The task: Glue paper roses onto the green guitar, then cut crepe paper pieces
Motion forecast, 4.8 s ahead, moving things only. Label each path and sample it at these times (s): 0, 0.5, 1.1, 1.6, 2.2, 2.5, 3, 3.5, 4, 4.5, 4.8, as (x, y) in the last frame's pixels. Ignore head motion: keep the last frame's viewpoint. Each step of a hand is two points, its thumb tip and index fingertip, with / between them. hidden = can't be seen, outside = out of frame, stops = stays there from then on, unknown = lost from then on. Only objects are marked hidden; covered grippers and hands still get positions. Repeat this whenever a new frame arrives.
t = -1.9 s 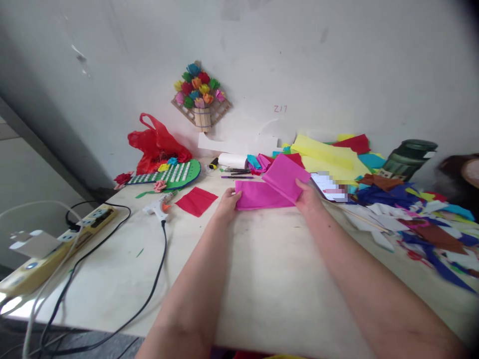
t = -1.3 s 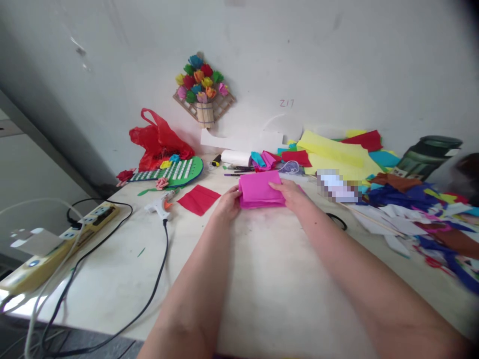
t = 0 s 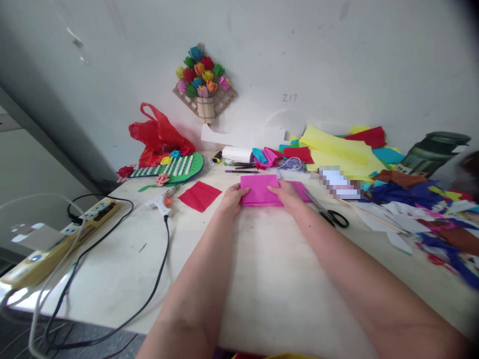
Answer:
stack of magenta crepe paper pieces: (260, 189) (259, 191) (256, 191) (255, 193) (257, 192) (258, 192) (260, 190) (256, 195) stops
folded magenta crepe paper sheet: (297, 191) (285, 194) (291, 191) (292, 193) (295, 192) (288, 192) (288, 195) (284, 196) (286, 196) (286, 190) (278, 188)
right hand: (267, 187)/(269, 185) (274, 182)/(274, 173) (264, 193)/(262, 182) (263, 196)/(263, 185) (263, 184)/(262, 175) (258, 179)/(255, 176) (260, 181)/(263, 179) (258, 184)/(260, 181) (268, 190)/(268, 185) (260, 198)/(255, 190) (282, 197)/(276, 192)

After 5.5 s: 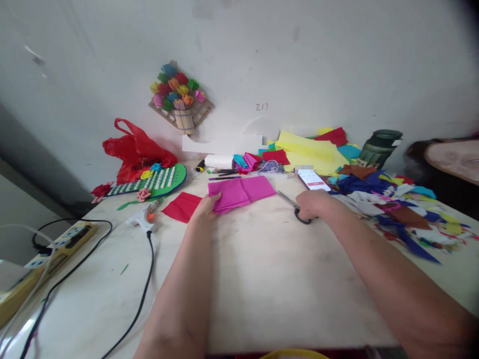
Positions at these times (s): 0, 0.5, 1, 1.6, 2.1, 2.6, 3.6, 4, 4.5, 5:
stack of magenta crepe paper pieces: (228, 195) (224, 194) (219, 188) (214, 183) (219, 183) (219, 183) (218, 184) (219, 184) stops
folded magenta crepe paper sheet: (257, 187) (251, 186) (246, 172) (242, 160) (249, 162) (251, 162) (251, 162) (250, 163) (257, 165) (255, 166)
black-handled scissors: (295, 206) (292, 205) (285, 194) (263, 199) (256, 193) (251, 192) stops
left hand: (225, 193)/(223, 191) (219, 193)/(218, 190) (213, 189)/(212, 185) (208, 187)/(209, 182) (213, 188)/(213, 183) (214, 187)/(215, 183) (214, 187)/(214, 183) (214, 188)/(214, 184) stops
right hand: (307, 214)/(301, 211) (308, 213)/(299, 206) (292, 207)/(283, 198) (267, 204)/(263, 207) (257, 195)/(255, 200) (252, 193)/(248, 198) (249, 195)/(249, 201) stops

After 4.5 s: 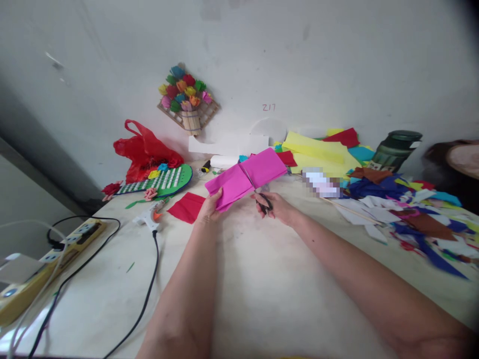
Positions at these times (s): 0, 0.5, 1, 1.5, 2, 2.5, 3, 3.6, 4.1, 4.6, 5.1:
folded magenta crepe paper sheet: (263, 167) (262, 167) (266, 172) (264, 172) (264, 172) (265, 174) (265, 174) (264, 175) (265, 177) (265, 175) (268, 178)
left hand: (223, 190)/(223, 186) (222, 190)/(222, 186) (226, 192)/(226, 188) (226, 192)/(226, 188) (226, 192)/(226, 190) (229, 192)/(228, 190) (228, 193)/(228, 190) (227, 194)/(227, 190) (227, 194)/(228, 190) stops

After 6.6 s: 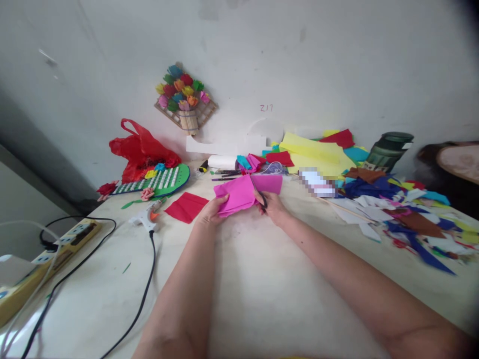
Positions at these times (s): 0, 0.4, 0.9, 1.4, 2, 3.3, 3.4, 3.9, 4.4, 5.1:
stack of magenta crepe paper pieces: (236, 195) (236, 196) (237, 196) (236, 195) (231, 190) (226, 189) (227, 189) (227, 190) (228, 189) (228, 200)
folded magenta crepe paper sheet: (267, 183) (267, 186) (269, 186) (274, 194) (274, 194) (271, 204) (271, 204) (271, 206) (280, 192) (249, 193)
black-handled scissors: (259, 195) (260, 197) (261, 197) (260, 193) (298, 193) hidden hidden hidden (297, 202) (297, 202)
left hand: (230, 197)/(232, 193) (229, 197)/(232, 194) (230, 198)/(233, 194) (228, 197)/(232, 193) (225, 192)/(227, 189) (220, 189)/(219, 186) (220, 189)/(220, 186) (221, 189)/(220, 186) (223, 189)/(222, 187) (234, 197)/(235, 192)
right hand: (253, 192)/(257, 202) (253, 193)/(257, 203) (255, 190)/(258, 201) (258, 188)/(258, 198) (297, 198)/(303, 196) (273, 200)/(273, 194) (272, 203)/(273, 191) (273, 207)/(277, 203) (283, 196)/(281, 187) (254, 191)/(253, 178)

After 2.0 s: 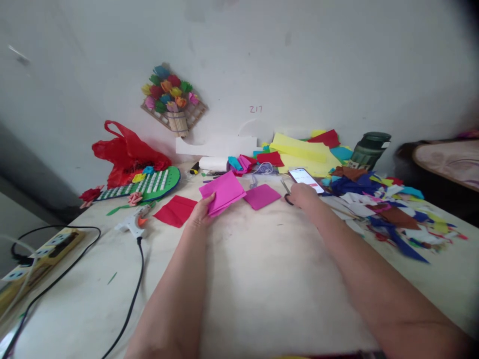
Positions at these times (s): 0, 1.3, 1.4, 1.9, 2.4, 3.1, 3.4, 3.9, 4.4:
stack of magenta crepe paper pieces: (222, 192) (217, 191) (218, 191) (218, 192) (219, 192) (219, 202) (230, 204) (237, 203) (236, 202)
folded magenta crepe paper sheet: (262, 196) (261, 205) (261, 205) (261, 207) (269, 193) (238, 195) (239, 199) (235, 200) (234, 200)
left hand: (216, 195)/(218, 192) (211, 192)/(210, 188) (211, 192)/(211, 188) (212, 192)/(211, 189) (214, 191)/(213, 189) (225, 199)/(227, 194) (225, 195)/(230, 193) (217, 187)/(229, 192) (215, 187)/(228, 191)
right hand: (287, 198)/(293, 196) (264, 200)/(264, 195) (264, 204)/(264, 192) (265, 208)/(268, 204) (273, 196)/(271, 188) (245, 193)/(243, 180) (243, 196)/(241, 183) (240, 196)/(237, 182) (239, 198)/(236, 184)

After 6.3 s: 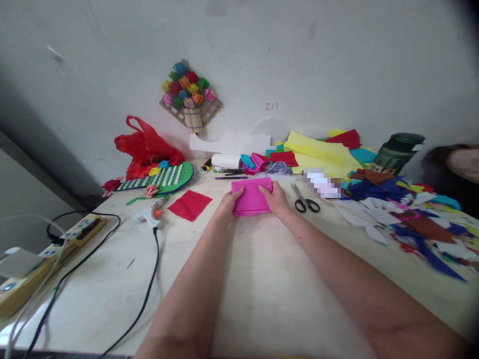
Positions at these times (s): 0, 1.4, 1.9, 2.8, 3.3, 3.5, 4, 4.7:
stack of magenta crepe paper pieces: (251, 196) (249, 197) (247, 197) (248, 194) (247, 192) (248, 189) (243, 187) (247, 189)
folded magenta crepe paper sheet: (251, 194) (249, 194) (247, 194) (248, 192) (247, 190) (248, 187) (243, 185) (247, 187)
left hand: (245, 187)/(246, 188) (226, 180)/(244, 185) (243, 189)/(244, 189) (224, 178)/(241, 182) (240, 184)/(246, 189) (244, 189)/(246, 190) stops
right hand: (259, 186)/(265, 188) (264, 183)/(266, 173) (264, 182)/(265, 175) (259, 190)/(257, 188) (260, 188)/(258, 186) (269, 180)/(259, 183) (258, 188)/(256, 178) (261, 187)/(256, 184)

